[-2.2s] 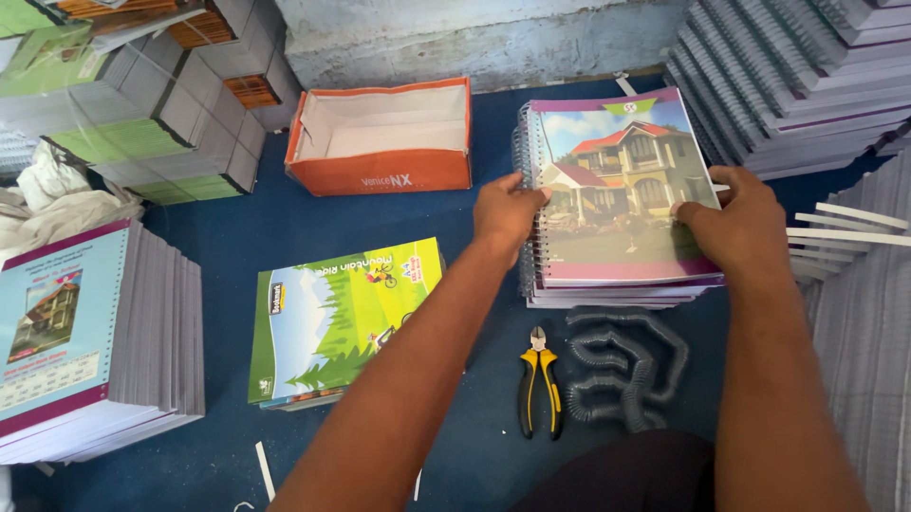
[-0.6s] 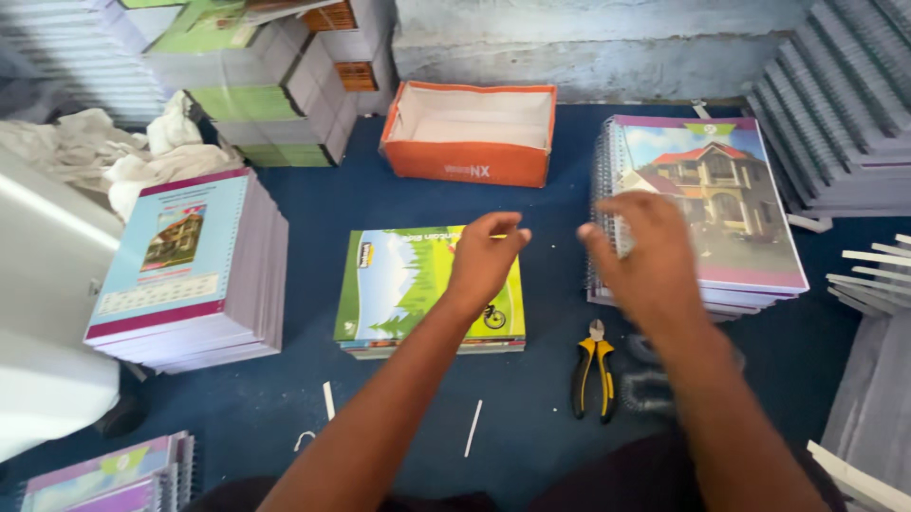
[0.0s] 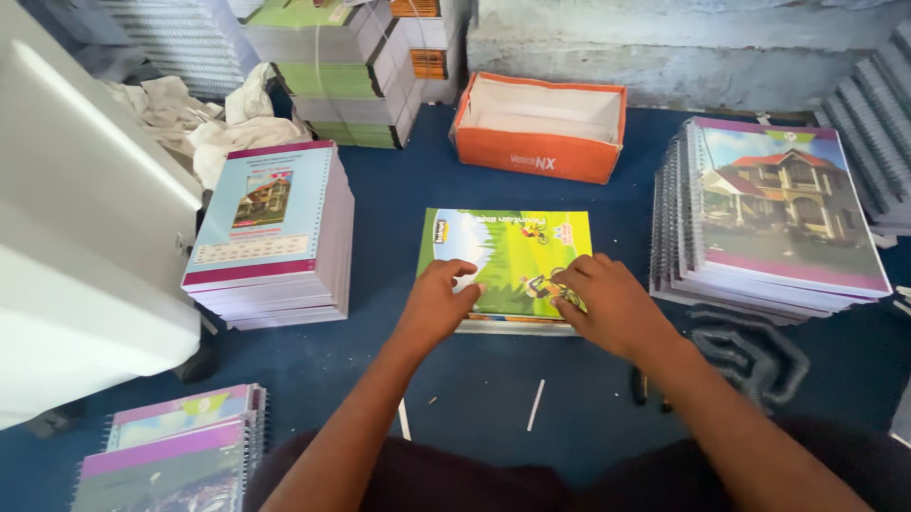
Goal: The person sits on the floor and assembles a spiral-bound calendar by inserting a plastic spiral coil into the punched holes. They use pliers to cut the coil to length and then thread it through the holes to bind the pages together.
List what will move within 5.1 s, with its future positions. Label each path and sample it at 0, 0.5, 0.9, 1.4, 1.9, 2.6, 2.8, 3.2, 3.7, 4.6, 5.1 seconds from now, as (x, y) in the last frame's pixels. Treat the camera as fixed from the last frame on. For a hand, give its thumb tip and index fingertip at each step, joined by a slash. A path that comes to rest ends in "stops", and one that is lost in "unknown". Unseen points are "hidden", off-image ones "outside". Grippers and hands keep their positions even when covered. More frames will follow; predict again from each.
unbound punched page set with covers: (263, 210) (263, 210) (263, 210) (263, 210) (263, 210) (306, 185) (307, 184) (307, 184) (303, 187) (340, 229) (364, 212)
left hand: (480, 287)/(473, 268) (472, 297)/(465, 278) (376, 232)/(375, 230) (370, 220)/(342, 208) (358, 228)/(336, 208) (357, 225)/(335, 209) (358, 227)/(334, 209) (353, 222)/(334, 212) (353, 219)/(332, 205) (391, 273)/(387, 266) (379, 232)/(356, 243)
right hand: (558, 303)/(556, 282) (551, 314)/(549, 290) (556, 313)/(561, 289) (552, 315)/(562, 292) (555, 315)/(564, 293) (553, 314)/(564, 292) (552, 313)/(563, 292) (554, 314)/(564, 290) (557, 314)/(565, 294) (387, 216)/(375, 242) (403, 215)/(404, 224)

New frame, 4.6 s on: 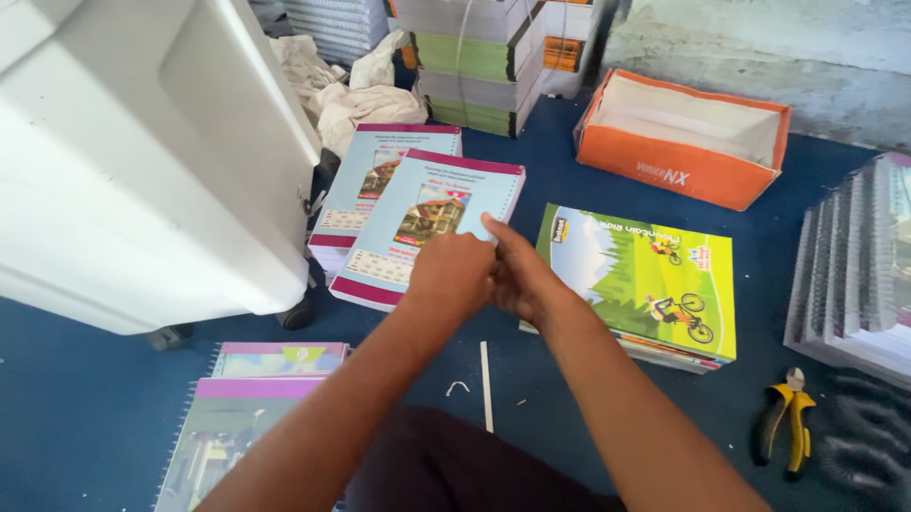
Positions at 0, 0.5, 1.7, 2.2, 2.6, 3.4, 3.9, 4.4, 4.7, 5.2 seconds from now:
unbound punched page set with covers: (430, 228) (464, 213) (636, 252) (631, 306) (626, 310) (656, 256) (669, 244) stops
left hand: (482, 278)/(477, 270) (496, 237)/(460, 245) (563, 214)/(587, 219) (555, 292)/(556, 287) (557, 294)/(556, 285) (569, 253)/(565, 235) (569, 253)/(559, 224) (573, 247)/(565, 226) (573, 245)/(557, 223) (567, 249)/(558, 232)
right hand: (484, 219)/(463, 244) (500, 219)/(497, 228) (743, 271)/(694, 230) (677, 375)/(660, 334) (689, 335)/(695, 304) (754, 280)/(750, 259) (751, 287)/(760, 251) (744, 269)/(757, 241) (743, 268)/(753, 240) (733, 271)/(753, 245)

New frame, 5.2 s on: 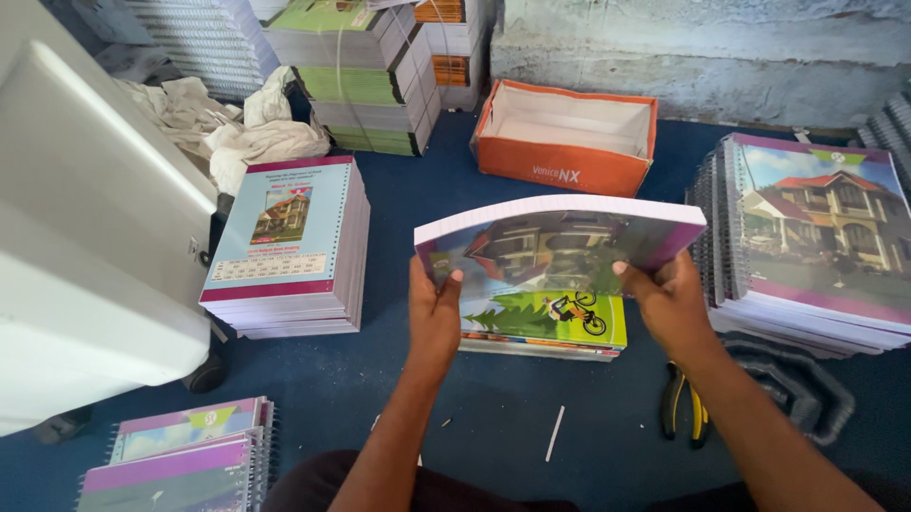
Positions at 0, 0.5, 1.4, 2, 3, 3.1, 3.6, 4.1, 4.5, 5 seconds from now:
unbound punched page set with covers: (558, 245) (556, 252) (548, 286) (549, 291) stops
clear plastic spiral coil: (797, 387) (797, 387) (797, 387) (797, 387) (797, 387) (797, 387) (797, 387) (797, 387) (797, 387) (800, 427)
left hand: (459, 270)/(449, 253) (456, 287)/(444, 254) (470, 300)/(467, 279) (469, 301)/(459, 278) (471, 302)/(460, 281) (468, 300)/(460, 281) (465, 298)/(447, 270) (471, 296)/(452, 264) (458, 297)/(447, 265) (395, 269)/(445, 251)
right hand: (618, 268)/(632, 240) (614, 273)/(629, 243) (617, 294)/(619, 275) (611, 297)/(624, 281) (618, 292)/(628, 259) (625, 288)/(629, 261) (643, 275)/(648, 255) (686, 298)/(679, 301) (712, 353)/(723, 358) (713, 356)/(717, 349)

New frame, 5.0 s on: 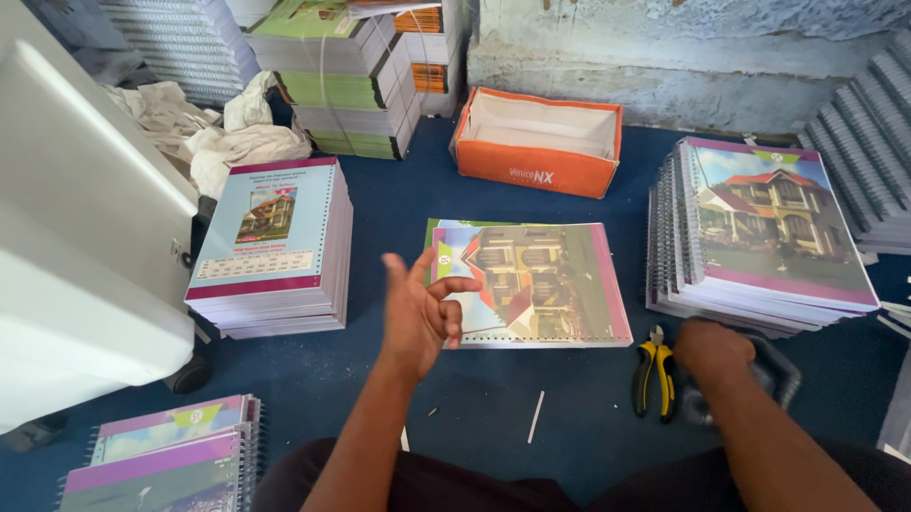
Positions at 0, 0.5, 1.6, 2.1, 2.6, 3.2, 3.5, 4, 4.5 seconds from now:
clear plastic spiral coil: (762, 374) (736, 383) (710, 410) (634, 420) (614, 433) (599, 438) (597, 418) (593, 431) (590, 427)
left hand: (388, 258)/(434, 244) (403, 259)/(446, 259) (617, 405)/(610, 349) (583, 382)/(553, 321) (514, 332)/(498, 308) (521, 342)/(524, 329) (516, 338)/(513, 315) (521, 342)/(518, 320) (527, 348)/(527, 327)
right hand: (687, 343)/(691, 337) (673, 320)/(696, 308) (612, 324)/(602, 320) (569, 336)/(536, 310) (572, 315)/(556, 308) (538, 354)/(536, 305) (540, 347)/(536, 338) (547, 338)/(539, 336) (546, 340)/(545, 339)

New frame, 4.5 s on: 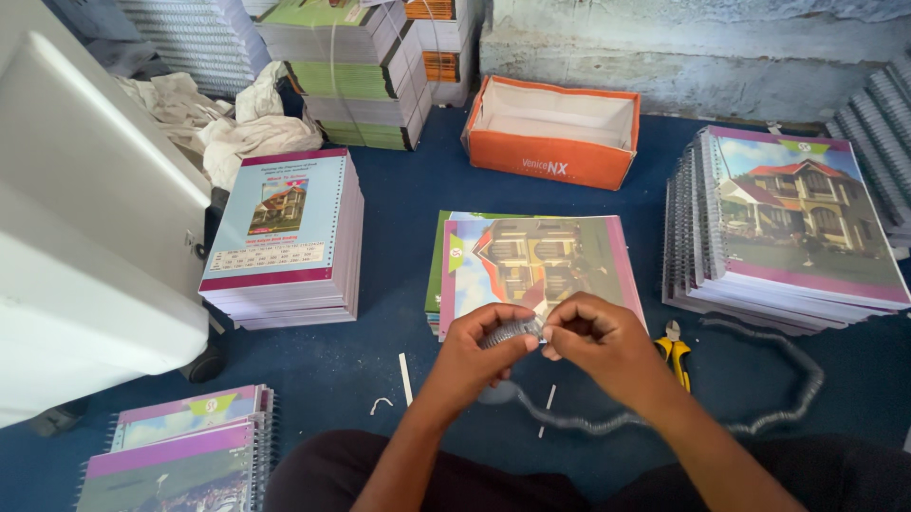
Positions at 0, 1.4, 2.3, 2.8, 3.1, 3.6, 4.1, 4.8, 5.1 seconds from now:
left hand: (532, 341)/(533, 320) (517, 336)/(523, 324) (524, 336)/(523, 330) (536, 343)/(534, 337) (523, 337)/(536, 324) (528, 343)/(528, 341) (527, 340)/(538, 331) (537, 348)/(538, 343) (523, 341)/(536, 327)
right hand: (552, 333)/(551, 332) (555, 325)/(548, 326) (541, 358)/(538, 306) (541, 354)/(539, 336) (551, 347)/(545, 325) (537, 368)/(521, 326) (553, 349)/(539, 320) (546, 363)/(531, 329) (558, 349)/(542, 319)

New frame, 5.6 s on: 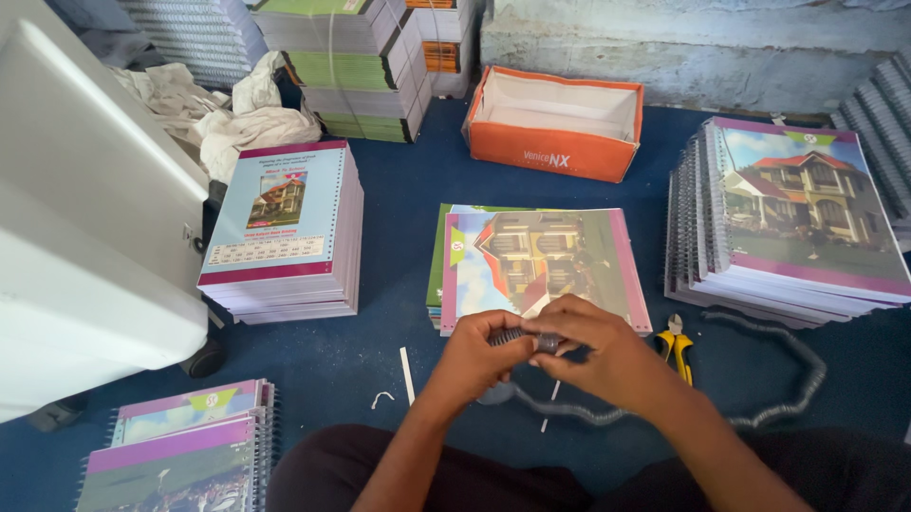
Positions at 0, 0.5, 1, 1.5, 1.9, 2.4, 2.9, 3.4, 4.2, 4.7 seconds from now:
left hand: (534, 341)/(536, 334) (528, 333)/(540, 318) (538, 340)/(535, 332) (520, 333)/(537, 313) (533, 341)/(529, 335) (528, 333)/(542, 320) (534, 341)/(533, 336) (525, 336)/(541, 320) (532, 332)/(545, 323) (535, 341)/(537, 333)
right hand: (538, 366)/(520, 324) (562, 341)/(546, 311) (540, 361)/(526, 320) (560, 339)/(550, 305) (537, 366)/(526, 320) (560, 344)/(545, 314) (538, 363)/(522, 323) (557, 343)/(543, 308) (555, 345)/(541, 311) (538, 362)/(527, 317)

